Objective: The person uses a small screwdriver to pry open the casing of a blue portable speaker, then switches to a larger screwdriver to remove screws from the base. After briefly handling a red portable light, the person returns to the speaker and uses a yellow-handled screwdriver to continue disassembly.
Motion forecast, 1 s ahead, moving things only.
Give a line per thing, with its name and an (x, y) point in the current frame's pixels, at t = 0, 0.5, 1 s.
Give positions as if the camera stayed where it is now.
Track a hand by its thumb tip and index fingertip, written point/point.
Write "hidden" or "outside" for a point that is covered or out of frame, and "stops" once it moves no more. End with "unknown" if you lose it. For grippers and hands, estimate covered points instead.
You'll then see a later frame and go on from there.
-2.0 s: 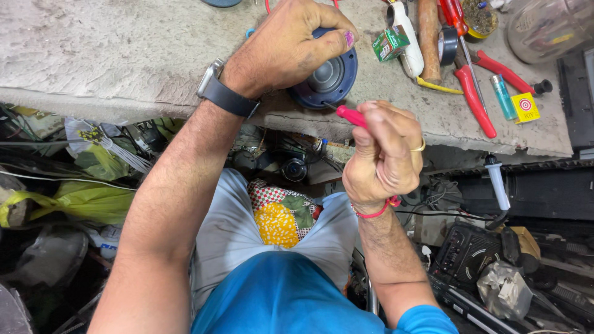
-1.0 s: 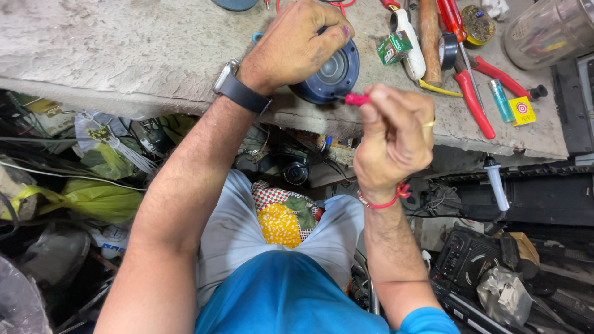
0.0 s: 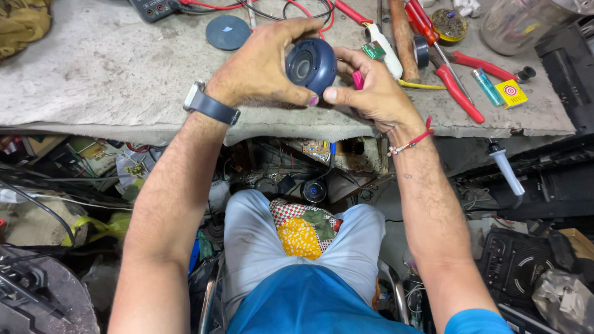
small pink screwdriver: (358, 80) (343, 77) (342, 80)
left hand: (311, 100)/(320, 23) (310, 114)/(317, 42) (310, 117)/(319, 46)
right hand: (335, 84)/(335, 50) (318, 108)/(310, 56) (318, 114)/(311, 61)

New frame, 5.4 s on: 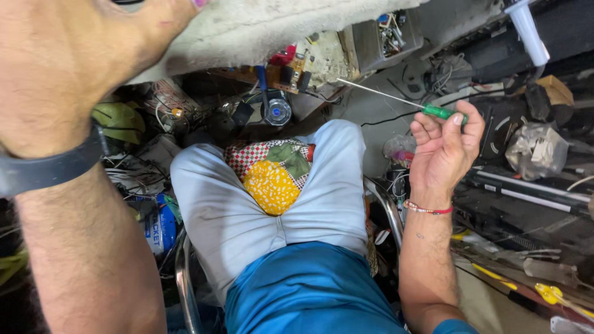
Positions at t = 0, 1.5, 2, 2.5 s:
red portable torch light: (283, 54) hidden (331, 154) (323, 163)

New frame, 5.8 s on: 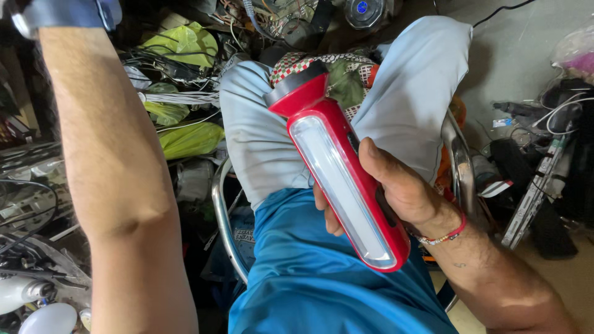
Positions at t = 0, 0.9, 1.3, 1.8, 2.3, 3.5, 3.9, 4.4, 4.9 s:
red portable torch light: (338, 169) (370, 160) (372, 168) (353, 156) (319, 34) hidden hidden hidden hidden
yellow-handled screwdriver: hidden hidden hidden hidden (178, 87) hidden hidden outside outside
right hand: (377, 140)/(318, 176) (433, 141)/(339, 160) (402, 141)/(346, 173) (384, 136)/(335, 142) (308, 94)/outside unknown

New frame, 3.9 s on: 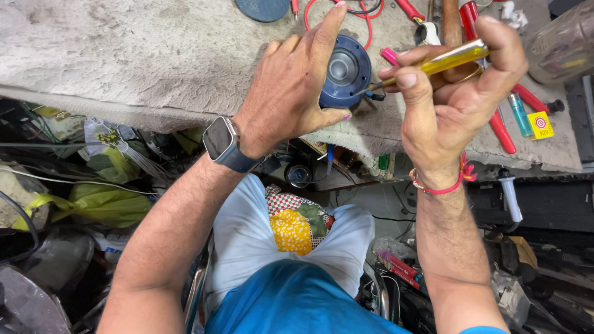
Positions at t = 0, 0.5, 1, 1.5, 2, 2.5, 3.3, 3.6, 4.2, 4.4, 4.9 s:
round blue portable speaker: (340, 71) (339, 74) (342, 85) (340, 85) (338, 79) (333, 83) (342, 84) (339, 96) (344, 100) (336, 83) (332, 75)
yellow-handled screwdriver: (429, 68) (398, 93) (377, 126) (354, 128) (348, 123) (342, 119) hidden hidden (380, 51) (373, 66) (371, 57)
left hand: (344, 121)/(333, 5) (338, 117)/(346, 16) (332, 134)/(363, 39) (350, 66)/(360, 46) (350, 68)/(356, 50) (341, 65)/(349, 42) (326, 63)/(336, 45) (357, 80)/(353, 73) (369, 83)/(364, 67) (377, 86)/(358, 67) (371, 81)/(350, 70)
right hand: (407, 69)/(480, 39) (379, 97)/(422, 77) (386, 135)/(378, 120) (355, 132)/(350, 141) (370, 148)/(345, 111) (359, 142)/(358, 126) outside/(355, 22) outside/(356, 13) (398, 45)/(389, 18) (382, 31)/(394, 11) (385, 27)/(386, 14)

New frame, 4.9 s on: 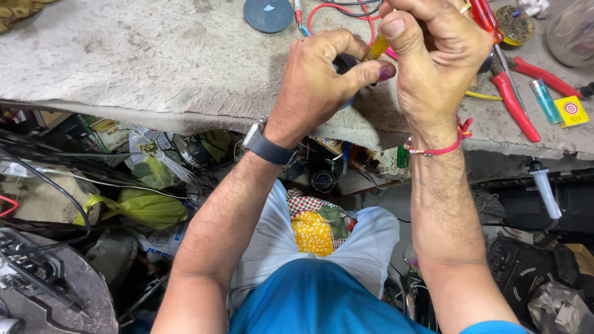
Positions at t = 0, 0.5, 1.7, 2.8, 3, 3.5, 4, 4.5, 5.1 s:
round blue portable speaker: (343, 71) (339, 74) (342, 74) (357, 92) (340, 84) (352, 81) (344, 81) (336, 80) (321, 77)
yellow-handled screwdriver: (377, 48) (371, 48) (374, 55) (391, 50) (379, 60) (392, 47) (399, 45) (384, 53) (374, 34)
left hand: (382, 74)/(361, 65) (377, 72)/(368, 50) (376, 75)/(356, 70) (372, 62)/(373, 55) (376, 69)/(361, 58) (386, 68)/(381, 34) (375, 67)/(359, 21) (348, 116)/(323, 25) (350, 111)/(292, 14)
right hand: (388, 17)/(389, 7) (377, 19)/(380, 7) (377, 14)/outside (399, 16)/outside (374, 23)/outside (394, 12)/outside (403, 24)/outside (390, 39)/outside (352, 72)/(379, 17)

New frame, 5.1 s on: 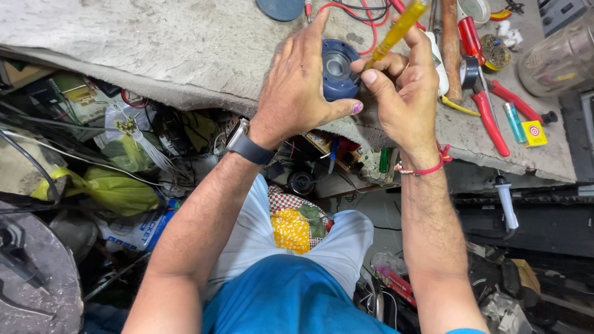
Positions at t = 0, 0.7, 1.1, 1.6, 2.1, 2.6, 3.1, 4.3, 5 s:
round blue portable speaker: (336, 71) (327, 73) (317, 76) (305, 76) (300, 75) (321, 58) (291, 70) stops
yellow-handled screwdriver: (390, 39) (446, 36) (401, 23) (369, 28) (355, 24) (375, 9) outside outside (375, 11)
left hand: (357, 109)/(320, 6) (307, 89)/outside (349, 112)/(300, 5) (341, 111)/(306, 19) (337, 108)/(302, 15) (369, 83)/(321, 32) (385, 14)/outside (376, 20)/(370, 10) (368, 29)/(357, 15)
right hand: (364, 72)/(396, 25) (409, 72)/(517, 17) (379, 61)/(453, 2) (381, 14)/outside outside outside outside outside outside

